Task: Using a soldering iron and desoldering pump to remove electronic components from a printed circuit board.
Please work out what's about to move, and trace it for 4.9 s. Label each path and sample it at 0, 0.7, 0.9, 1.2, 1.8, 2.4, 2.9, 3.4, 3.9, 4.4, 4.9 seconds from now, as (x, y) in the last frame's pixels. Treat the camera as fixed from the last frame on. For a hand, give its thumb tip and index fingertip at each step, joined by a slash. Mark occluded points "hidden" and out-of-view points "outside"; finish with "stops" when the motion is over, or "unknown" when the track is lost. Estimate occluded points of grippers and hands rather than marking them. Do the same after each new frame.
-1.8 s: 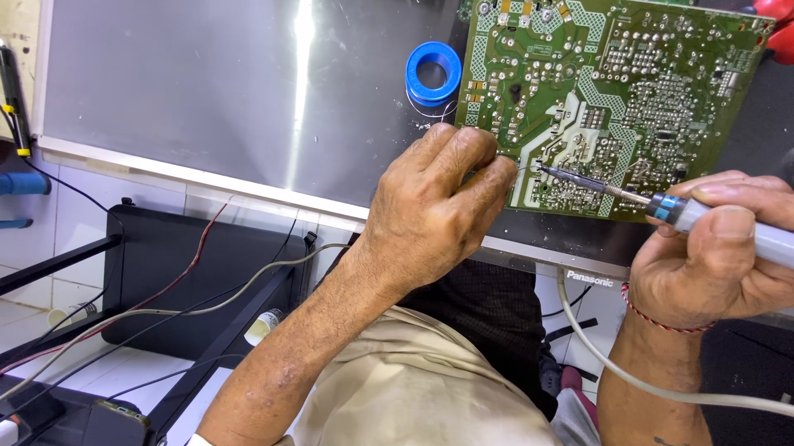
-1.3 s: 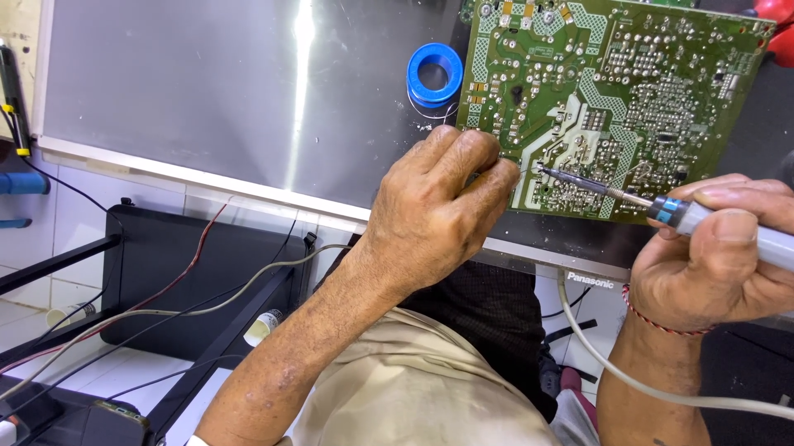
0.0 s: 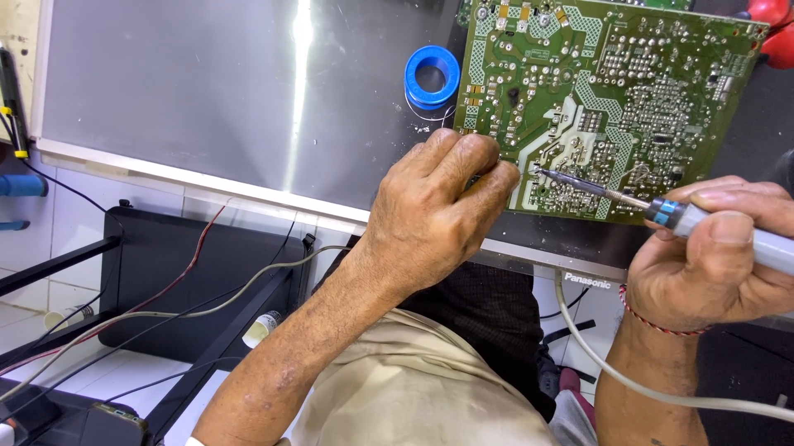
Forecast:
left hand: (510, 162)/(497, 181) (507, 159)/(501, 176) (505, 155)/(499, 176) (511, 158)/(498, 179) (507, 159)/(505, 175) (502, 162)/(507, 166) stops

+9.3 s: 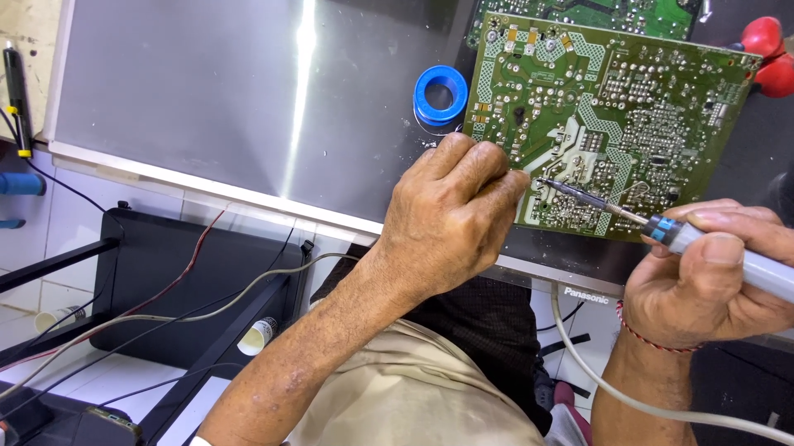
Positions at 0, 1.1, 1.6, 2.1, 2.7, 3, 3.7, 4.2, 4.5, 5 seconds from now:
thin silver solder wire: (531, 180) (531, 177) (524, 192) (531, 199) stops
left hand: (518, 178)/(516, 185) (508, 173)/(519, 177) (501, 189)/(508, 192) (510, 195)/(516, 201) stops
right hand: (717, 235)/(706, 237) (720, 230)/(710, 233) (742, 246)/(723, 246) (729, 240)/(709, 244) (726, 241)/(709, 245) (722, 240)/(711, 245) (725, 241)/(713, 245) stops

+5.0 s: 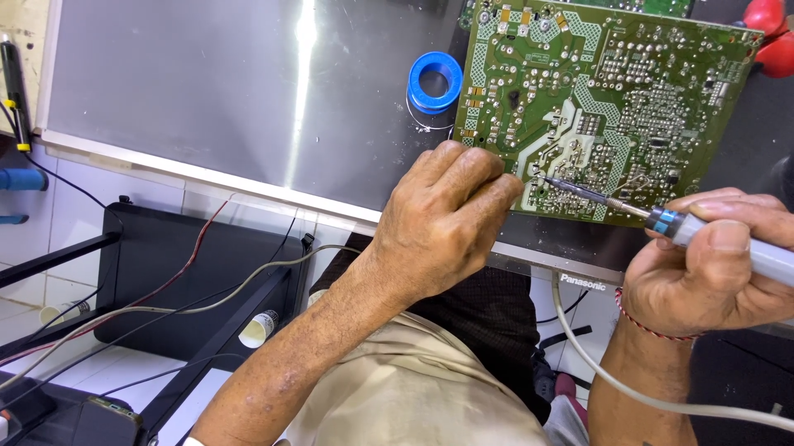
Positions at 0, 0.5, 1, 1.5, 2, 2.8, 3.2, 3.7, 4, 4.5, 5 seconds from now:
left hand: (508, 179)/(510, 188) (486, 198)/(497, 195) (505, 188)/(508, 191) stops
right hand: (723, 225)/(714, 234) (745, 230)/(726, 234) (723, 226)/(709, 234) (718, 226)/(707, 235) (718, 223)/(704, 232) (714, 223)/(703, 235) (716, 227)/(700, 235) (718, 225)/(704, 233) (714, 226)/(705, 237) stops

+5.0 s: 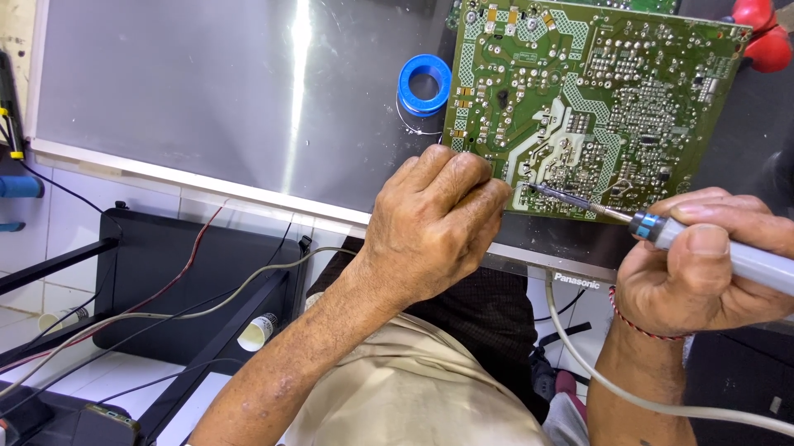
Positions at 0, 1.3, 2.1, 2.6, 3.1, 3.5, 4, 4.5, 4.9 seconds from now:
grey soldering iron with blue collar: (646, 225) (646, 232) (649, 229) (686, 222) (658, 247) (651, 267) (673, 252) (677, 239) (695, 236)
thin silver solder wire: (514, 187) (516, 186) (515, 187) (492, 184) (485, 194) (496, 199) (484, 181) (489, 178) (510, 157)
left hand: (495, 188)/(498, 194) (497, 185)/(501, 191) (502, 184)/(503, 191) (478, 193)/(475, 186) (465, 186)/(466, 202) (481, 189)/(469, 208) (476, 185)/(470, 168) (477, 179)/(471, 169) (507, 169)/(475, 160)
right hand: (702, 228)/(693, 233) (695, 236)/(698, 238) (701, 227)/(699, 236) (752, 221)/(732, 230) (713, 249)/(697, 252) (701, 278)/(699, 283) (731, 260)/(702, 268) (732, 244)/(711, 249) (764, 245)/(728, 243)

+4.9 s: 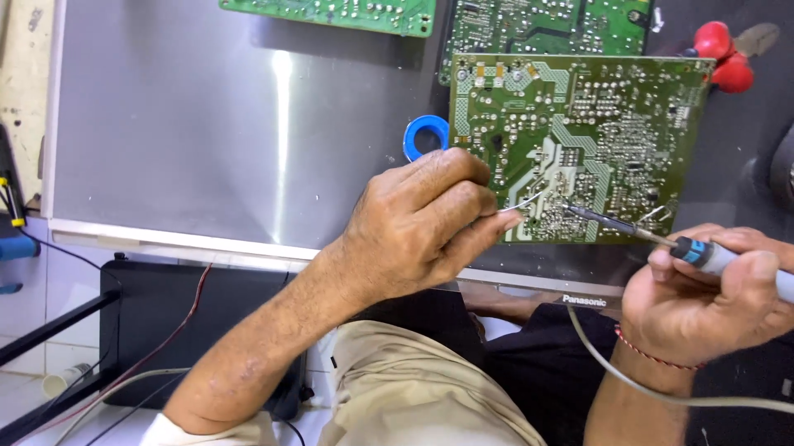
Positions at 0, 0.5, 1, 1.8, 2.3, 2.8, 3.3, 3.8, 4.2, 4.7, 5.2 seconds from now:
grey soldering iron with blue collar: (691, 250) (683, 271) (714, 228) (687, 228) stops
thin silver solder wire: (519, 206) (531, 227) (546, 172) (560, 172) stops
left hand: (517, 217)/(486, 209) (533, 221)/(518, 218) (538, 169)/(529, 162) (558, 163)/(548, 153) (561, 164)/(545, 164) (560, 166)/(543, 166) (558, 162)/(543, 164) (557, 163)/(545, 167) (554, 162)/(545, 166) (559, 166)/(543, 166) (556, 171)/(544, 164)
right hand: (755, 256)/(722, 254) (737, 275)/(720, 278) (774, 235)/(738, 229) (749, 231)/(730, 234) (746, 229)/(730, 230) (746, 231)/(736, 231) (744, 231)/(734, 229) (743, 233)/(728, 233) (746, 232)/(730, 232) (743, 232)/(728, 232) (754, 238)/(748, 234)

